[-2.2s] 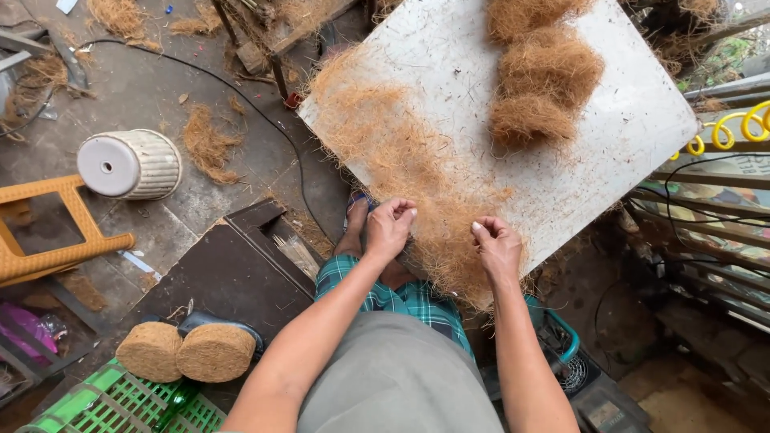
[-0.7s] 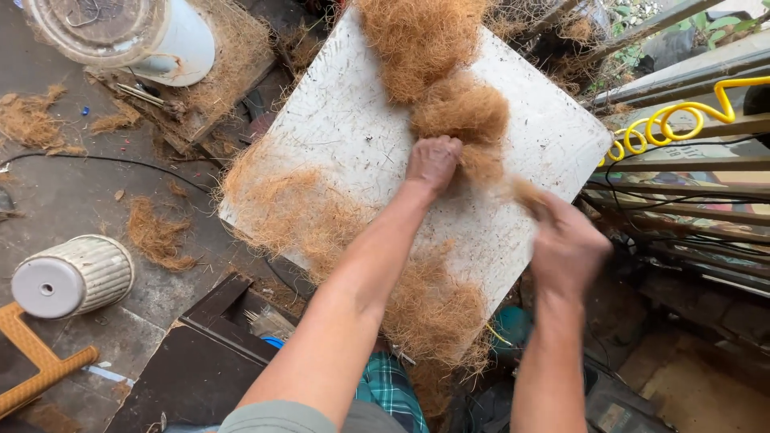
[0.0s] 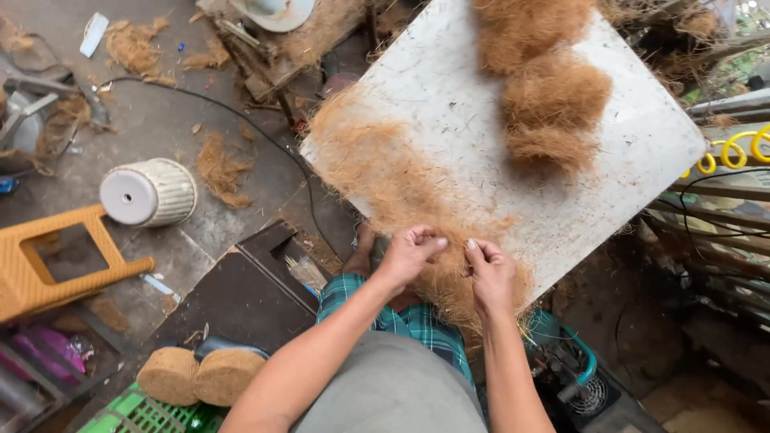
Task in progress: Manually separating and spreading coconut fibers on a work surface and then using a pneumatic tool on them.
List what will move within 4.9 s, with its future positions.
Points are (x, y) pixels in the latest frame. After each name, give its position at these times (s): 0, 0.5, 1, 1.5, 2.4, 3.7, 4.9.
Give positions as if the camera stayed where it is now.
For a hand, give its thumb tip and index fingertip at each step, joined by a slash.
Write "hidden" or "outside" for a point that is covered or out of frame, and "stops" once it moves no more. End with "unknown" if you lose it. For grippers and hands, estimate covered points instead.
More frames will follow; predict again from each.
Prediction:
coconut fiber tuft: (455, 247) (429, 235) (419, 221) (429, 226) (419, 233) hidden hidden
left hand: (444, 240)/(442, 233) (410, 209)/(404, 203) (380, 198)/(387, 187) (353, 158)/(356, 154) (390, 208)/(391, 204) (392, 196)/(393, 193) (355, 210)/(367, 183)
right hand: (471, 242)/(468, 242) (455, 232)/(448, 233) (459, 229)/(454, 232) (473, 248)/(473, 246) (455, 246)/(457, 245) (437, 212)/(432, 212) (416, 212)/(416, 209)

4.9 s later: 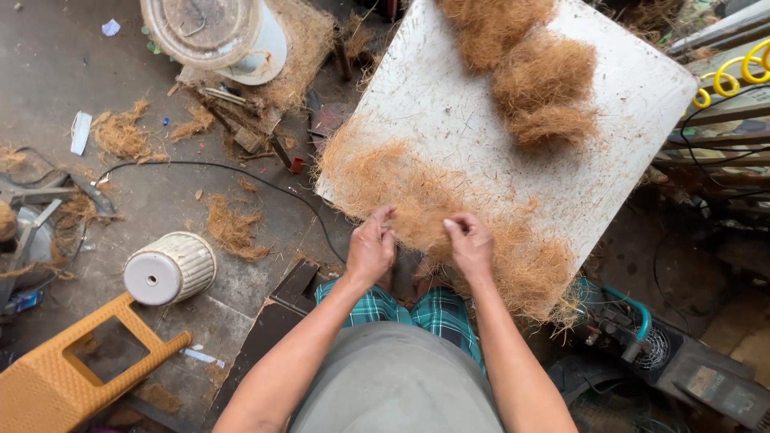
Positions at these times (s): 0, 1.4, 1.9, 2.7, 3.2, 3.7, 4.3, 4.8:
small coconut fiber bundle: (551, 125) (551, 125) (551, 125) (551, 125) (551, 125) (551, 125) (551, 122) (566, 132)
left hand: (390, 236)/(396, 209) (404, 246)/(413, 206) (376, 221)/(359, 174) (434, 272)/(450, 243) (434, 273)/(444, 236) (436, 275)/(446, 238) (514, 188)/(532, 150) (538, 124)/(548, 124)
right hand: (448, 222)/(447, 219) (406, 252)/(398, 234) (432, 229)/(426, 219) (505, 216)/(507, 206) (456, 204)/(455, 200) (458, 214)/(459, 208) (568, 119)/(564, 116) (627, 120)/(619, 119)

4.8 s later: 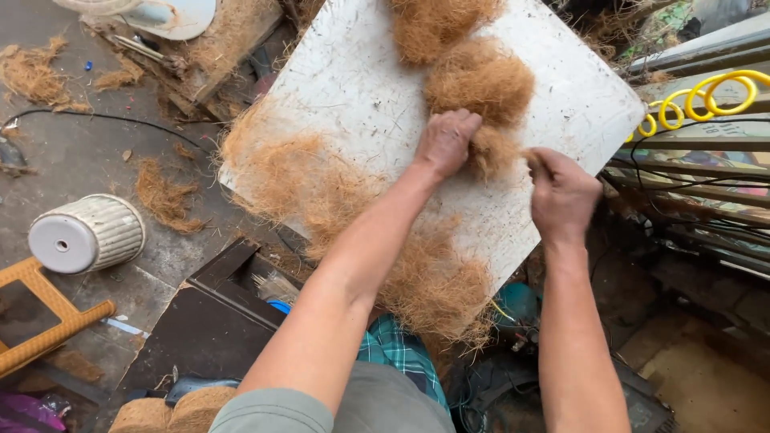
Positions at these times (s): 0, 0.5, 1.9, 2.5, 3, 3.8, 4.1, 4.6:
small coconut fiber bundle: (491, 149) (474, 146) stops
coconut fiber tuft: (525, 158) (438, 259) hidden hidden hidden hidden hidden hidden
left hand: (462, 136)/(471, 138) (438, 194)/(439, 161) (420, 307)/(436, 299) (432, 300)/(445, 269) (439, 252)/(429, 242) (440, 253)/(447, 226) (425, 244)/(418, 239) (425, 245)/(424, 227)
right hand: (534, 154)/(525, 152) (450, 262)/(446, 257) (463, 274)/(462, 258) (459, 259)/(448, 236) (490, 258)/(496, 238) (500, 276)/(505, 262) (439, 256)/(439, 255) (443, 246)/(449, 235)

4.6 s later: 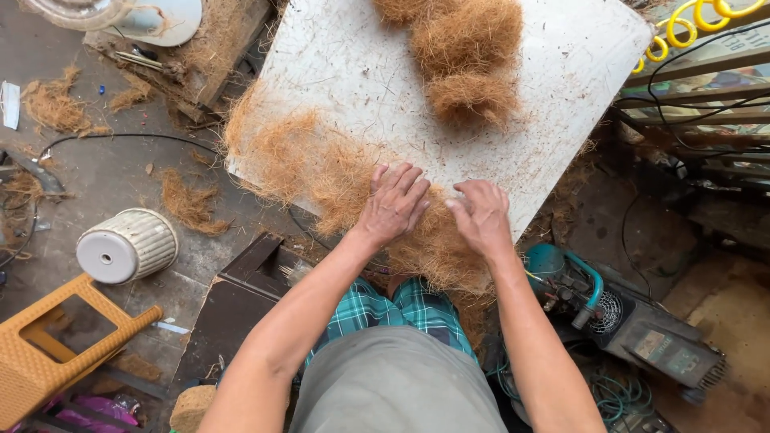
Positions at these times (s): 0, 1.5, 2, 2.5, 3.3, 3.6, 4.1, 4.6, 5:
small coconut fiber bundle: (470, 97) (470, 97) (470, 97) (470, 97) (470, 97) (470, 97) (492, 116) (468, 102) (450, 108)
coconut fiber tuft: hidden hidden hidden hidden hidden hidden hidden (521, 211) (341, 217)
left hand: (431, 201)/(427, 184) (424, 215)/(416, 208) (453, 236)/(468, 216) (433, 304)/(425, 297) (388, 256)/(390, 239) (440, 155)/(442, 109) (476, 98)/(500, 82) (423, 125)/(433, 74) (345, 230)/(338, 219)
right hand: (448, 199)/(454, 189) (432, 210)/(427, 212) (490, 230)/(478, 226) (491, 267)/(526, 252) (519, 206)/(532, 189) (477, 101)/(502, 53) (506, 115)/(500, 110) (534, 206)/(542, 188) (343, 213)/(342, 207)

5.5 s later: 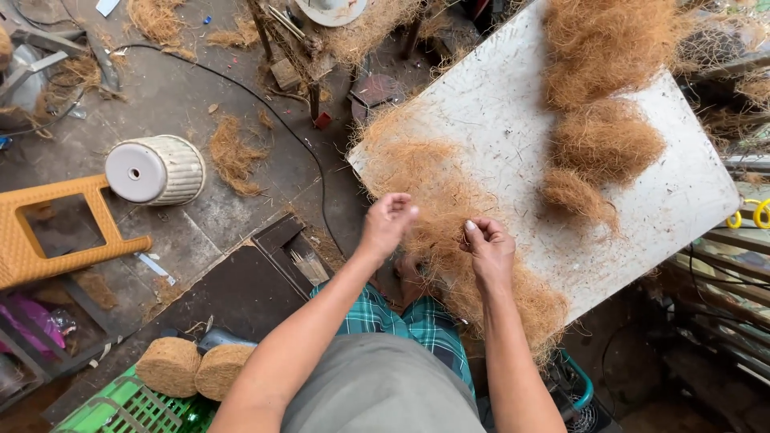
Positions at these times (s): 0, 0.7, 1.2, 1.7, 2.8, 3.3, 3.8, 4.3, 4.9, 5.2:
small coconut fiber bundle: (577, 197) (577, 197) (577, 197) (577, 197) (577, 197) (577, 197) (577, 197) (588, 206) (622, 201) (594, 203)
coconut fiber tuft: hidden hidden hidden hidden hidden hidden hidden hidden (757, 264) (617, 249)
left hand: (417, 208)/(408, 197) (441, 228)/(442, 200) (448, 231)/(444, 195) (440, 237)/(447, 198) (408, 195)/(413, 168) (432, 253)/(447, 223) (459, 243)/(476, 214) (592, 204)/(614, 200) (598, 189)/(605, 186) (594, 230)/(602, 211)
right hand: (470, 222)/(470, 221) (455, 222)/(456, 221) (452, 224)/(451, 222) (450, 225)/(450, 221) (428, 248)/(436, 248) (456, 273)/(455, 272) (651, 289)/(648, 294) (597, 216)/(593, 208) (754, 271)/(769, 266) (632, 253)/(630, 248)

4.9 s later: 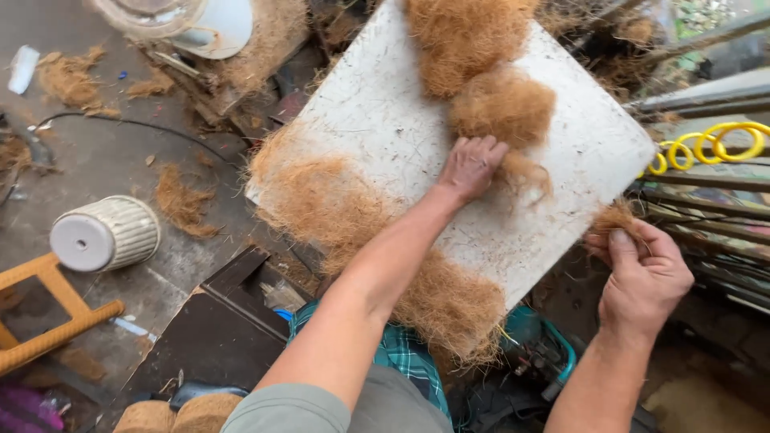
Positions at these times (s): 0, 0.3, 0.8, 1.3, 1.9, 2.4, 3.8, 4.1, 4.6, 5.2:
small coconut fiber bundle: (520, 172) (490, 181) (490, 181) (490, 181) (490, 181) (490, 181) (490, 181) (490, 181) (490, 181) (504, 192)
coconut fiber tuft: (615, 221) (486, 235) (320, 232) (300, 215) (298, 206) (289, 210) hidden hidden hidden hidden
left hand: (489, 167)/(494, 163) (463, 219)/(468, 197) (308, 229)/(304, 220) (300, 214)/(294, 198) (275, 214)/(262, 188) (244, 204)/(225, 178) (279, 206)/(278, 206) (278, 203)/(275, 204) (363, 206)/(359, 173) (480, 186)/(497, 180)
right hand: (614, 229)/(626, 221) (499, 236)/(498, 230) (336, 218)/(335, 218) (306, 220)/(309, 211) (325, 200)/(330, 199) (332, 205)/(333, 193) (398, 186)/(394, 179) (311, 207)/(311, 208) (499, 210)/(504, 176) (534, 192)/(531, 186)

